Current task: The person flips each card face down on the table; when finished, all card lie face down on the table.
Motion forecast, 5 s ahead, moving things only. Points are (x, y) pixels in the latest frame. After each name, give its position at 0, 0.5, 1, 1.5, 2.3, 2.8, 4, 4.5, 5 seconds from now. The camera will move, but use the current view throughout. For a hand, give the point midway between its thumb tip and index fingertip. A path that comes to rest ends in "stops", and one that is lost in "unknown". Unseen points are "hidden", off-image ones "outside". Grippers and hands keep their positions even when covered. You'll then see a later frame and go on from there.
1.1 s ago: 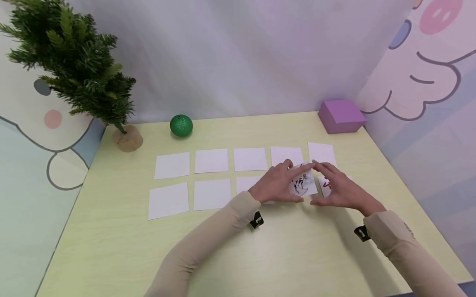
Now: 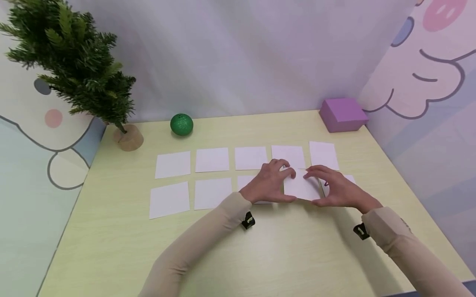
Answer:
white card with black calligraphy on its face: (301, 186) (299, 189) (301, 191) (290, 182) stops
white card with red calligraphy on its face: (340, 184) (340, 184) (340, 184) (341, 188) (341, 189) (344, 189) (351, 179) (343, 181) (345, 188)
left hand: (296, 191) (292, 195) (294, 195) (328, 197) (337, 192) (336, 195) (362, 184) (343, 188) (336, 194)
right hand: (311, 192) (306, 195) (307, 195) (342, 192) (346, 192) (349, 191) (354, 192) (355, 191) (350, 195)

